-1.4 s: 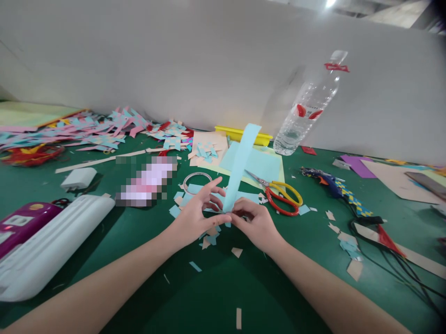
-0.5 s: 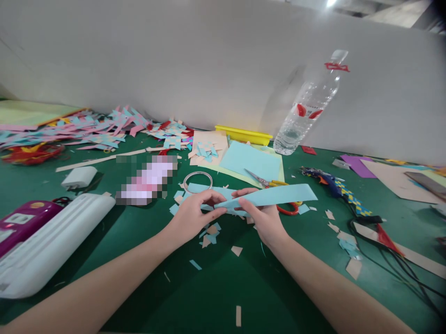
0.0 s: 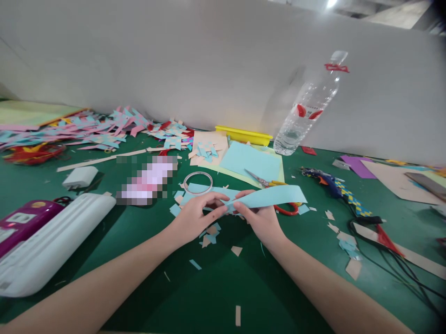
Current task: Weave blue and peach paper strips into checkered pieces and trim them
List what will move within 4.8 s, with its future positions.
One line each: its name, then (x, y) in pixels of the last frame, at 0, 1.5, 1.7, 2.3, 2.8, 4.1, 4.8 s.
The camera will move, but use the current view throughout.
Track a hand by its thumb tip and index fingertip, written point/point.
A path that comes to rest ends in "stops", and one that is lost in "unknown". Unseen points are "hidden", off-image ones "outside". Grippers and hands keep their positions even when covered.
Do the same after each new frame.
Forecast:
light blue paper strip: (265, 198) (245, 253) (245, 256) (239, 237) (241, 241) (243, 252) (243, 248)
left hand: (228, 208)/(230, 201) (228, 213)/(232, 206) (228, 211)/(230, 209) (226, 205)/(226, 205) (223, 200)/(222, 196) (225, 206)/(220, 198) (224, 201)/(219, 198)
right hand: (235, 203)/(237, 199) (226, 238)/(233, 246) (224, 243)/(234, 249) (226, 219)/(222, 226) stops

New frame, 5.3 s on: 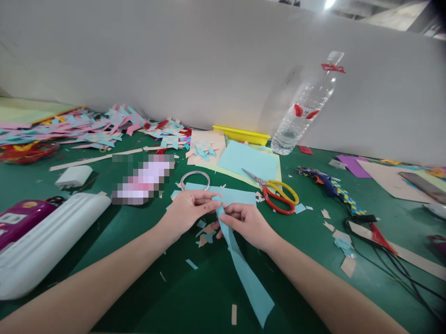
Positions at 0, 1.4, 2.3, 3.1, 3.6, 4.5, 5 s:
light blue paper strip: (238, 258) (246, 254) (243, 248) (236, 243) (237, 254) (238, 257) (225, 243)
left hand: (221, 204)/(220, 198) (221, 203)/(219, 200) (223, 206)/(212, 210) (214, 193)/(211, 204) (220, 207)/(210, 215) (218, 198)/(214, 202) (227, 209)/(221, 214)
right hand: (221, 219)/(219, 222) (222, 214)/(225, 222) (223, 217)/(221, 221) (222, 219)/(222, 223) (222, 220)/(223, 223) (219, 230)/(235, 230) (228, 209)/(232, 217)

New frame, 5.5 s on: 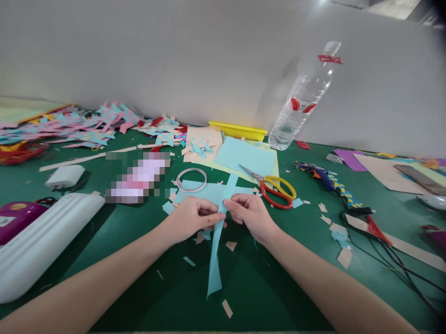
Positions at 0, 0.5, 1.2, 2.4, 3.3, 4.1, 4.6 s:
light blue paper strip: (217, 234) (214, 225) (234, 201) (244, 191) (253, 192) (248, 195) (241, 195)
left hand: (225, 220)/(224, 225) (226, 217)/(220, 222) (225, 215)/(215, 221) (222, 210)/(216, 215) (221, 207)/(219, 213) (224, 211)/(219, 218) (224, 215)/(217, 218)
right hand: (226, 201)/(230, 212) (231, 197)/(235, 208) (248, 185)/(249, 193) (235, 191)/(240, 212) (227, 199)/(224, 199) (224, 204)/(224, 207) (227, 198)/(226, 206)

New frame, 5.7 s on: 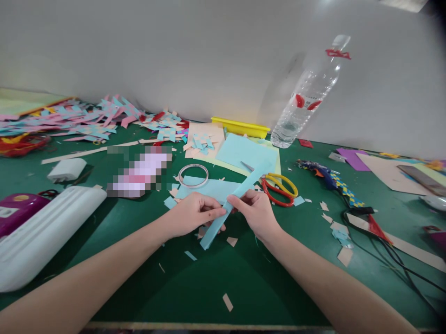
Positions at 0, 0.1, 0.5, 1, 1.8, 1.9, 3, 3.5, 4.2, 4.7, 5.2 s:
light blue paper strip: (233, 199) (231, 202) (228, 206) (224, 228) (215, 236) (214, 237) (224, 218) (229, 207) (239, 197) (225, 213) (222, 222)
left hand: (228, 211)/(223, 224) (228, 212)/(222, 226) (227, 214)/(220, 225) (229, 216)/(223, 228) (229, 226)/(221, 234) (228, 227)/(220, 235) (227, 212)/(219, 222) (228, 214)/(219, 222) (214, 198)/(208, 214) (229, 213)/(218, 216) (228, 217)/(218, 220)
right hand: (228, 197)/(232, 206) (229, 196)/(232, 205) (240, 185)/(237, 192) (232, 193)/(231, 201) (245, 182)/(242, 188) (248, 180)/(245, 185) (223, 205)/(235, 213) (233, 193)/(238, 201) (251, 180)/(253, 190) (224, 208)/(238, 213) (240, 186)/(247, 196)

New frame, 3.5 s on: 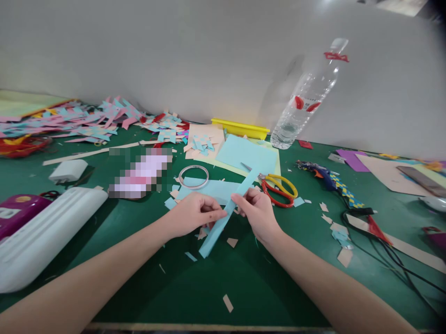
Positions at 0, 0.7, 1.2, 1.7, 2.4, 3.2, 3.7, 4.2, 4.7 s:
light blue paper strip: (229, 208) (239, 198) (225, 214) (222, 222) (222, 217) (221, 215) (231, 202) (232, 200) (222, 195)
left hand: (228, 215)/(219, 223) (215, 198)/(208, 215) (229, 213)/(218, 217) (228, 217)/(219, 221) (226, 213)/(215, 217) (225, 208)/(220, 215) (226, 204)/(218, 214) (224, 203)/(216, 212) (216, 196)/(211, 205)
right hand: (233, 194)/(238, 202) (250, 181)/(253, 191) (224, 209)/(238, 214) (240, 187)/(247, 197) (248, 183)/(230, 196) (224, 206)/(232, 212) (235, 194)/(236, 198) (234, 192)/(236, 196) (258, 173)/(263, 182)

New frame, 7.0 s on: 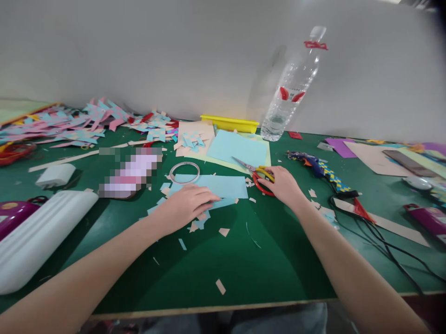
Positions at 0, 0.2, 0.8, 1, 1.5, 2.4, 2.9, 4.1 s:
light blue paper strip: (191, 208) (191, 212) (187, 212) (186, 213) (183, 210) (179, 209) stops
scissors with red and yellow handles: (256, 173) (257, 173) (269, 164) (264, 174) (263, 185) (260, 202) (260, 204) (266, 196)
left hand: (212, 204)/(220, 203) (211, 211)/(221, 208) (201, 208)/(220, 205) (209, 214)/(224, 209) (206, 209)/(217, 207) (216, 229)/(231, 204) (218, 230)/(232, 203) (219, 238)/(231, 202)
right hand: (261, 178)/(264, 171) (262, 178)/(264, 172) (270, 176)/(278, 161) (266, 185)/(270, 171) (269, 197)/(268, 177) (269, 213)/(259, 193) (271, 214)/(259, 196) (277, 206)/(267, 188)

